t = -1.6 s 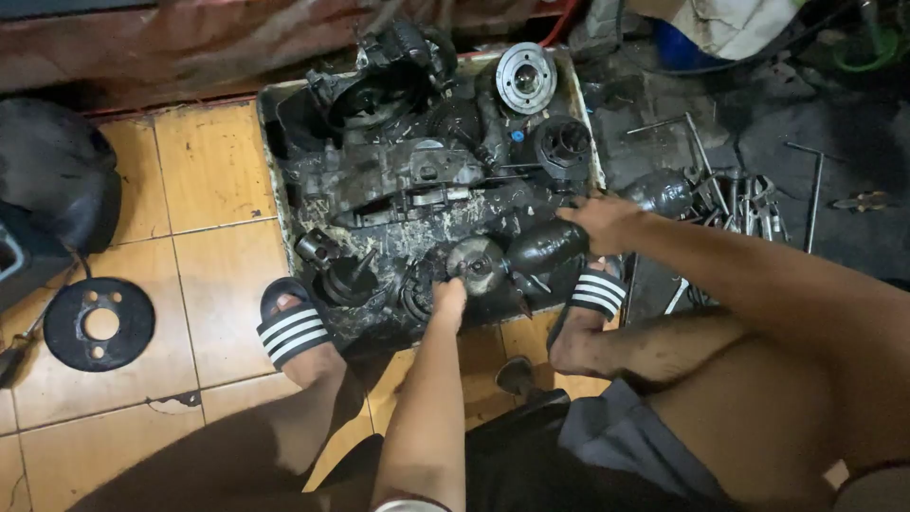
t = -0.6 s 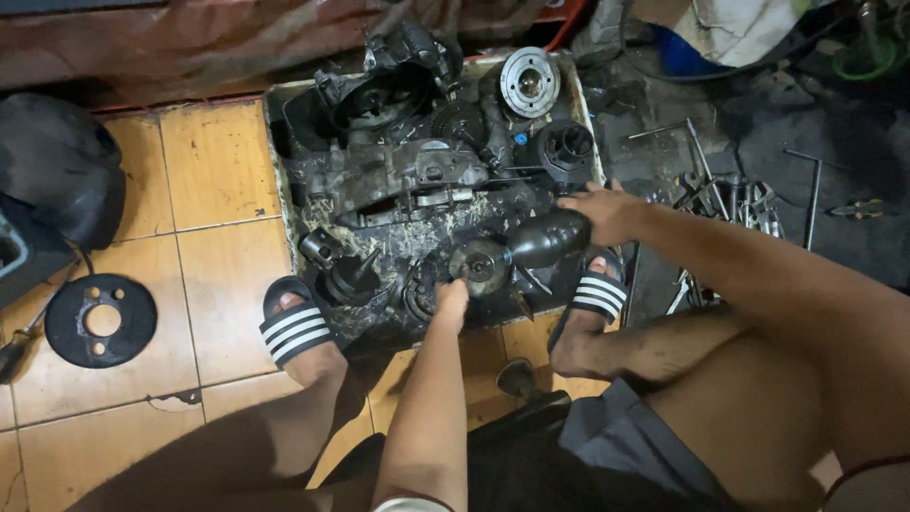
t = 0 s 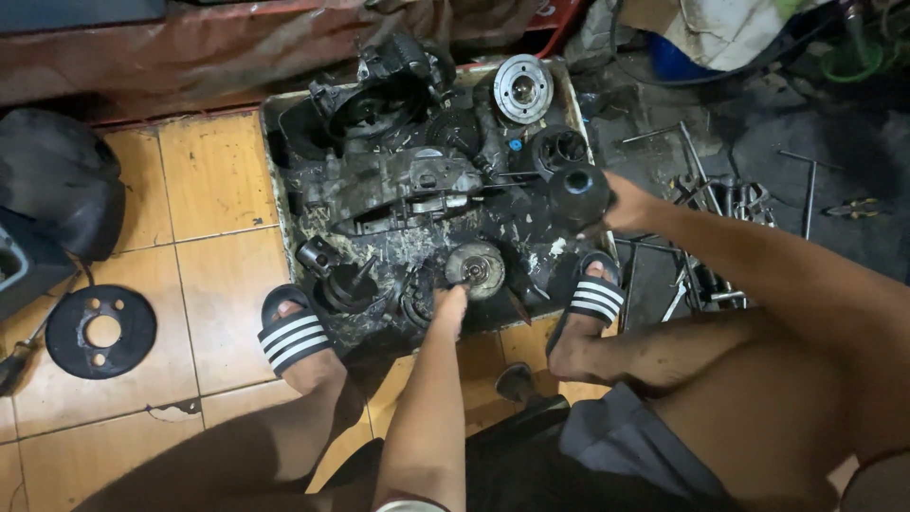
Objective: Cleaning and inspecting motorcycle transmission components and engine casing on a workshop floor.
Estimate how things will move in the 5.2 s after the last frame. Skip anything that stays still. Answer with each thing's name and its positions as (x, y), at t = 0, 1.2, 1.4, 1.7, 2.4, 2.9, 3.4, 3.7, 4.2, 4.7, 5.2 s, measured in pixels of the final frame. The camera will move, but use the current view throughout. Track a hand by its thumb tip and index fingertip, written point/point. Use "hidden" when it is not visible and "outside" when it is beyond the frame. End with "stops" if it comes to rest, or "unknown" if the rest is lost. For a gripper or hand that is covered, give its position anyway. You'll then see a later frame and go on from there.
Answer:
dark plastic bottle: (574, 201) (601, 227) stops
stepped metal gear cluster: (475, 269) (472, 271) (466, 262) (459, 258) (474, 245) (458, 281) (446, 261) (442, 268) (436, 265) (443, 273) (442, 272)
left hand: (465, 290)/(451, 290) (449, 295)/(441, 295) (460, 284)/(456, 289) (452, 264)/(460, 257) (460, 264)/(463, 245) (458, 268)/(463, 239) (432, 269)/(437, 246) (427, 268)/(432, 246) (423, 269)/(433, 248) (417, 270)/(428, 251) (411, 270)/(427, 251)
right hand: (580, 243)/(571, 185) (722, 210)/(698, 168) (721, 241)/(687, 233) (552, 304)/(558, 231) (563, 279)/(550, 202) (550, 267)/(550, 276) (514, 254)/(515, 237) (518, 253)/(515, 256) (502, 263)/(501, 239) (504, 264)/(504, 220) (505, 264)/(510, 223)

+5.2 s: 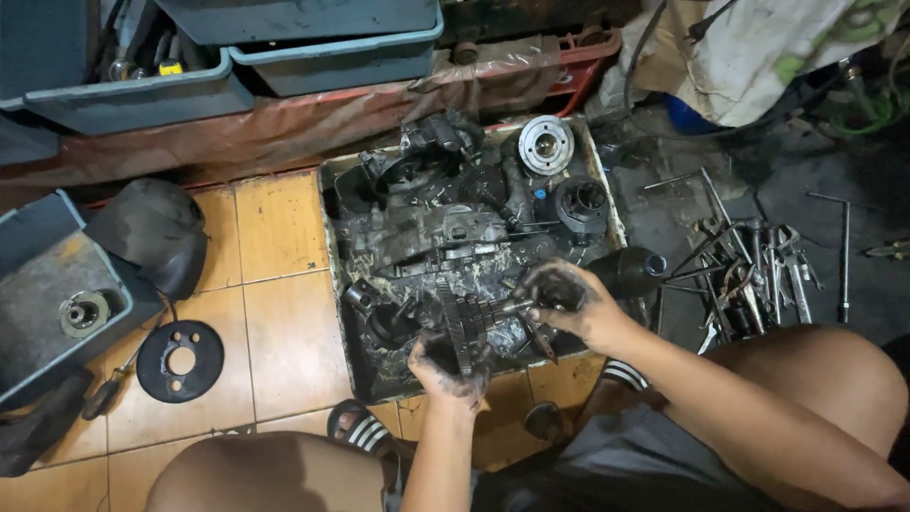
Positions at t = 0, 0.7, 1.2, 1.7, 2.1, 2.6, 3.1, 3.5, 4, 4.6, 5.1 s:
stepped metal gear cluster: (471, 323) (475, 325) (468, 327) (461, 359) (465, 385) (476, 362) (440, 376) (454, 376) (481, 369) (485, 336) (479, 330)
left hand: (445, 320)/(458, 303) (442, 320)/(457, 305) (430, 320)/(449, 303) (415, 342)/(439, 324) (423, 366)/(449, 347) (438, 345)/(463, 337) (397, 369)/(424, 351) (411, 358)/(440, 333) (452, 346)/(469, 336) (462, 328)/(473, 326) (453, 322)/(460, 318)
right hand: (523, 318)/(527, 283) (536, 309)/(532, 308) (529, 312)/(530, 305) (516, 323)/(514, 323) (528, 351)/(529, 339) (499, 325)/(507, 321) (458, 334)/(463, 333) (473, 349)/(481, 354) (521, 361)/(524, 358) (527, 314)/(533, 339) (528, 316)/(531, 324)

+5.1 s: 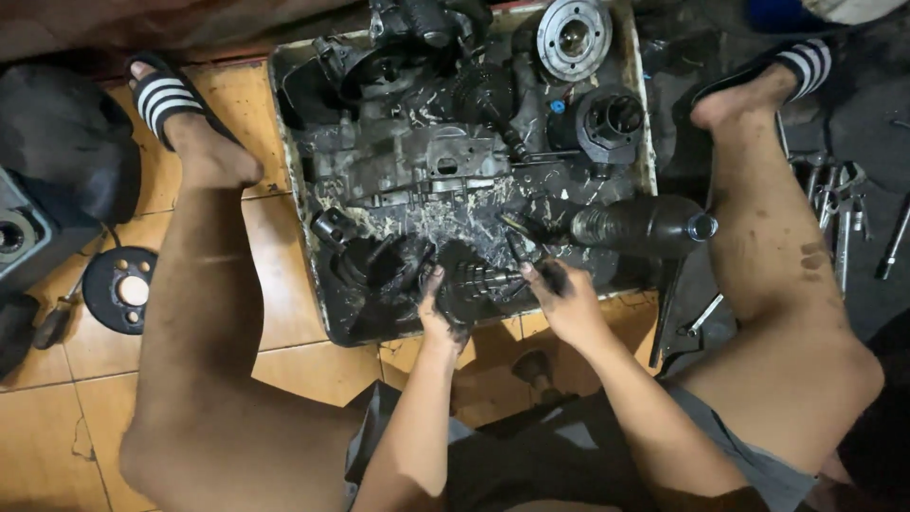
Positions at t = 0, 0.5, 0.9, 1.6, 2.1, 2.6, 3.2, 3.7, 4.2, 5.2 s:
stepped metal gear cluster: (472, 289) (472, 294) (471, 289) (471, 290) (475, 299) (468, 326) (457, 316) (467, 314) (483, 309) (484, 257)
left hand: (442, 274)/(451, 268) (442, 275)/(456, 272) (443, 277)/(458, 274) (445, 275)/(459, 270) (449, 283)/(463, 278) (436, 301)/(462, 288) (428, 306)/(460, 288) (432, 293)/(456, 282) (461, 290)/(479, 287) (465, 290)/(450, 286)
right hand: (533, 282)/(535, 291) (528, 290)/(531, 294) (519, 289)/(521, 273) (539, 297)/(535, 284) (532, 313)/(534, 280) (518, 336)/(522, 320) (591, 276)/(595, 283) (489, 316)/(486, 306) (514, 307)/(528, 308) (484, 264)/(498, 266)

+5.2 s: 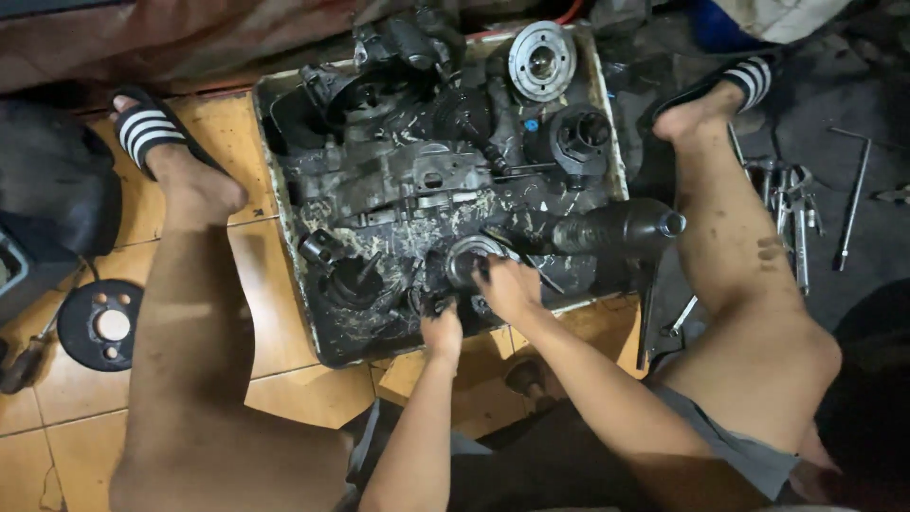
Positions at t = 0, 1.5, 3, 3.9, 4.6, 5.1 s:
stepped metal gear cluster: (473, 266) (468, 283) (473, 295) (484, 296) (461, 298) (457, 306)
left hand: (457, 301)/(441, 299) (471, 309)/(467, 285) (469, 310)/(466, 318) (471, 324)/(458, 310) (436, 290)/(431, 303) (460, 286)/(448, 294)
right hand: (474, 272)/(488, 274) (534, 283)/(540, 276) (519, 288)/(526, 277) (517, 274)/(504, 276) (498, 284)/(502, 268) (475, 307)/(475, 300)

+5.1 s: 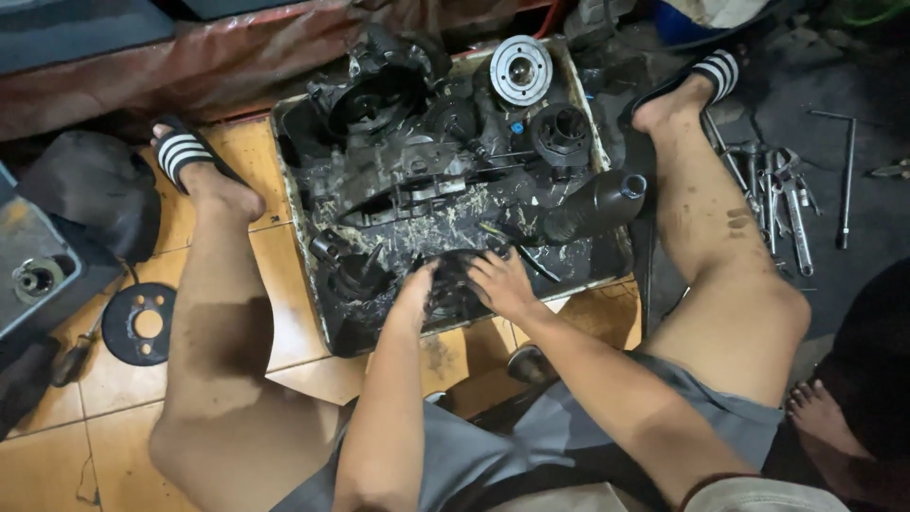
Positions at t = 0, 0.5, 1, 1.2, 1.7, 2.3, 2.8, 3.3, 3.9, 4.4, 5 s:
stepped metal gear cluster: (454, 280) (463, 230) (474, 253) (475, 255) (478, 251) (473, 263) (471, 261) (475, 257) (479, 261) (470, 264) (467, 261)
transmission shaft with stacked gears: (455, 122) (455, 122) (455, 122) (455, 122) (455, 122) (453, 117) (480, 98) (522, 97) (516, 260) (515, 268) (506, 276)
left hand: (452, 257)/(445, 271) (455, 253)/(430, 252) (459, 285)/(437, 276) (453, 278)/(435, 281) (466, 260)/(456, 258) (458, 276)/(456, 269) (458, 282)/(443, 273) (461, 266)/(455, 257) (457, 281)/(448, 277) (463, 271)/(449, 269) (459, 278)/(448, 273)
right hand: (471, 282)/(471, 277) (479, 262)/(495, 228) (500, 266)/(512, 254) (492, 264)/(504, 253) (504, 152)/(502, 158) (468, 136)/(477, 139) (500, 118)/(509, 123) (573, 110)/(584, 103) (522, 305)/(503, 297) (527, 280)/(527, 294) (529, 294)/(518, 301)

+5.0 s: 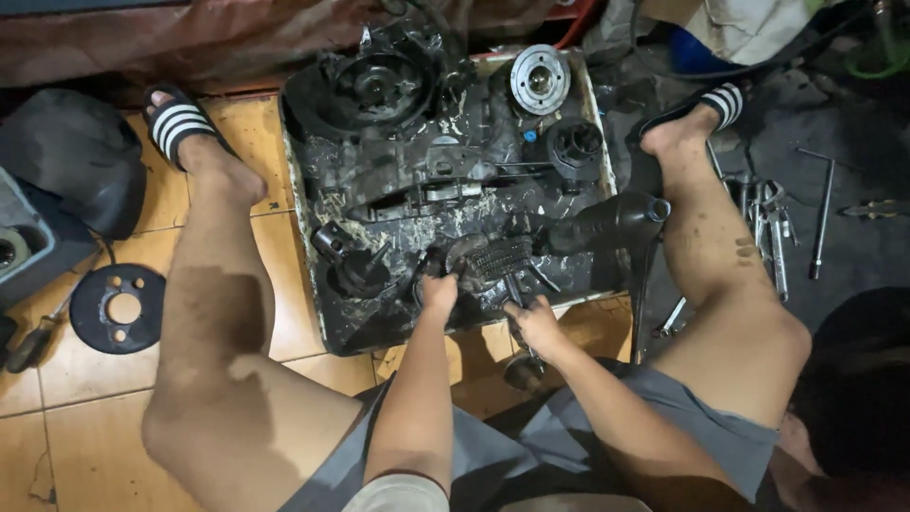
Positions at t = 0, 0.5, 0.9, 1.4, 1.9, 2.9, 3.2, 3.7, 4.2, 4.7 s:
stepped metal gear cluster: (466, 260) (461, 252) (468, 246) (463, 241) (442, 225) (445, 201) (451, 213) (461, 267) stops
transmission shaft with stacked gears: (508, 279) (520, 294) (518, 298) (519, 303) (505, 303) (484, 295) (486, 299) (489, 304) (487, 292) (482, 293)
left hand: (457, 277)/(444, 271) (446, 274)/(432, 273) (464, 269)/(453, 263) (455, 261)/(442, 255) (442, 246)/(432, 255) (458, 229)/(442, 238) (443, 238)/(432, 247) (453, 294)/(441, 292) (438, 282)/(438, 295) (390, 254)/(415, 244)
right hand: (529, 298)/(517, 305) (531, 320)/(534, 322) (525, 328)/(531, 331) (525, 329)/(526, 336) (520, 312)/(517, 323) (487, 316)/(484, 320) (487, 319)/(485, 326) (490, 324)/(493, 329) (491, 313)/(494, 323) (486, 329)/(494, 333)

